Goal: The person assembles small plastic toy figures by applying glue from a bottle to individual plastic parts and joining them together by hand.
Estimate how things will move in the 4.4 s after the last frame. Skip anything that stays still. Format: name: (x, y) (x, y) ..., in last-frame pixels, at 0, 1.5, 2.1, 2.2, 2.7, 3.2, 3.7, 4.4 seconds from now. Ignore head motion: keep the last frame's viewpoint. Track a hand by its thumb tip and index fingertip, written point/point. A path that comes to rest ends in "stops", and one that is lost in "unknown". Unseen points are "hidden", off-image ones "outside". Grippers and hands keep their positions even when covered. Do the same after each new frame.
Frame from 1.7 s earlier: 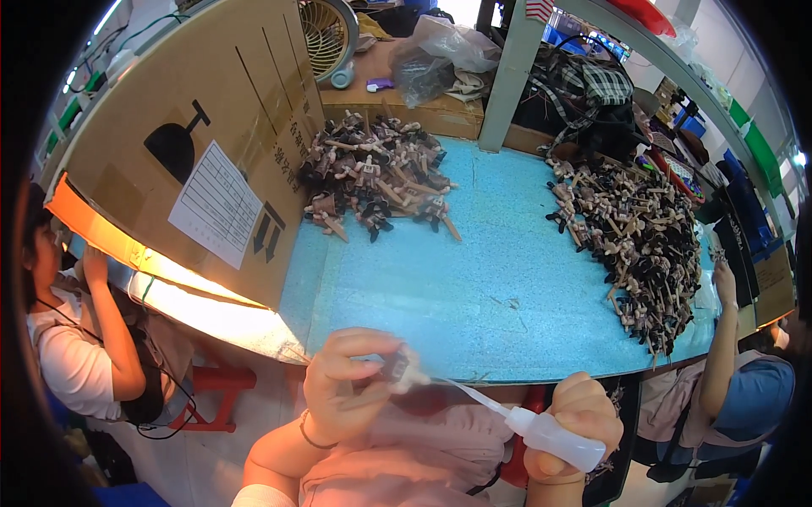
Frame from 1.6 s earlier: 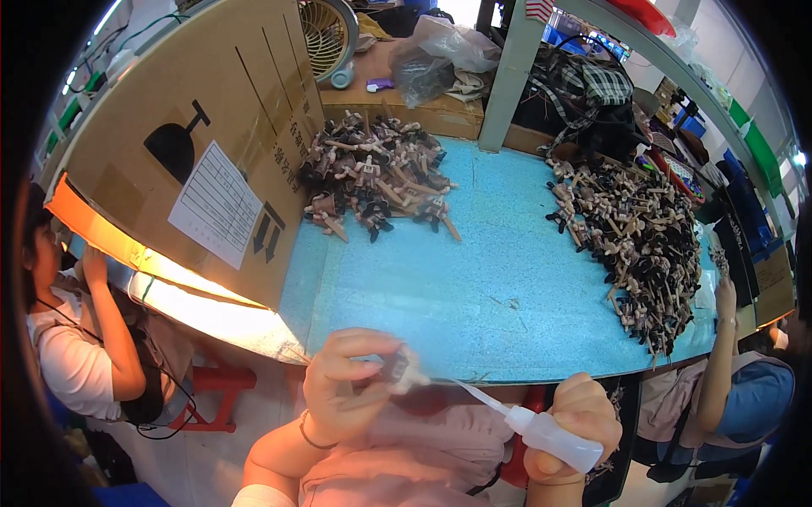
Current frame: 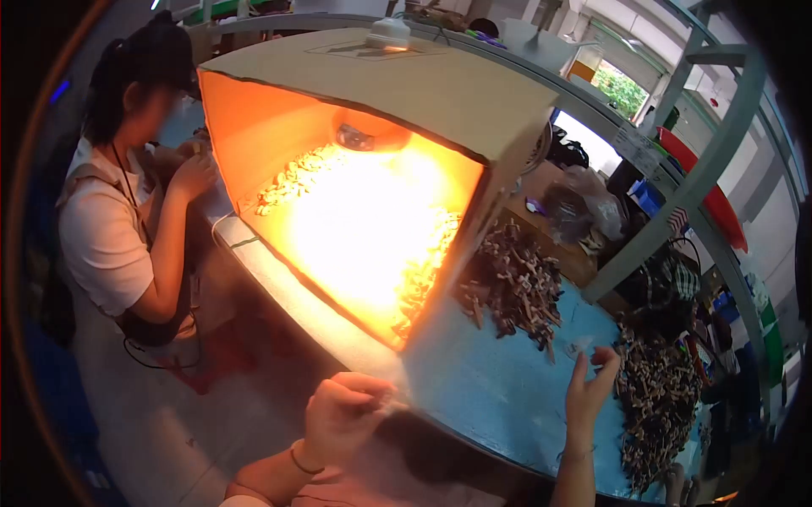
brown plastic toy figure with sword: (387, 401) (386, 397) (496, 435) (500, 434) (507, 437) (502, 428) (504, 421) (551, 431)
small plastic toy head: hidden (440, 399) (515, 419) (518, 419) (518, 427) (512, 418) (513, 413) (553, 420)
left hand: (385, 414)/(364, 400) (380, 409)/(368, 385) (481, 452)/(481, 429) (482, 452)/(481, 431) (494, 450)/(485, 433) (489, 440)/(486, 423) (489, 432)/(487, 418) (522, 432)/(532, 417)
right hand: (580, 356)/(593, 351) (438, 413)/(434, 387) (519, 431)/(530, 419) (521, 433)/(531, 421) (524, 440)/(532, 429) (519, 439)/(536, 426) (531, 435)/(536, 422) (533, 454)/(559, 418)

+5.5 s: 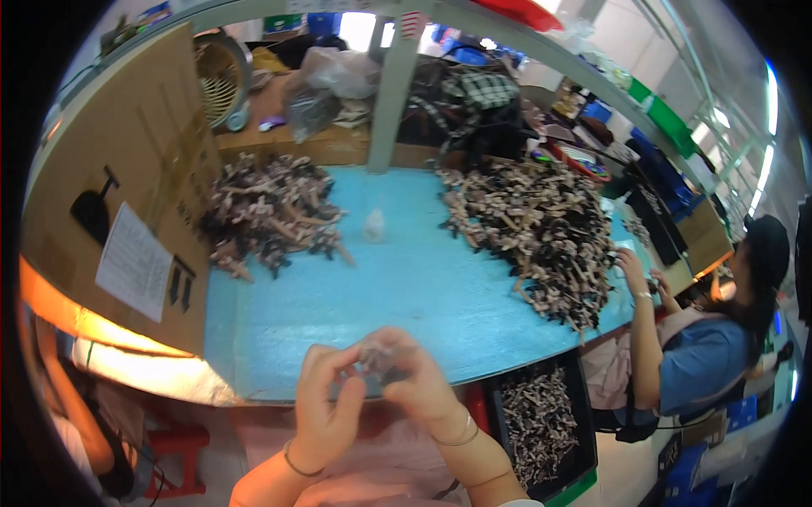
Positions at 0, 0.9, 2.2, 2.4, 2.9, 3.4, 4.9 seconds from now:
small translucent glue bottle: (374, 227) (374, 227) (374, 227) (374, 227) (377, 225) (416, 292) (459, 436)
brown plastic toy figure with sword: (376, 363) (424, 357) hidden hidden hidden hidden hidden
small plastic toy head: (370, 350) (416, 343) hidden hidden hidden hidden hidden
headless brown plastic toy figure: hidden hidden hidden (250, 263) (257, 291) (273, 308) (322, 387)
left hand: (363, 384)/(360, 350) (422, 394)/(403, 339) (243, 262)/(232, 247) (268, 288)/(266, 276) (252, 296)/(229, 292) (275, 314)/(255, 290) (329, 393)/(299, 398)
right hand: (385, 392)/(375, 338) (435, 372)/(410, 336) (548, 227)/(550, 212) (430, 259)/(430, 239) (369, 235)/(381, 221) (410, 302)/(412, 290) (454, 474)/(486, 415)

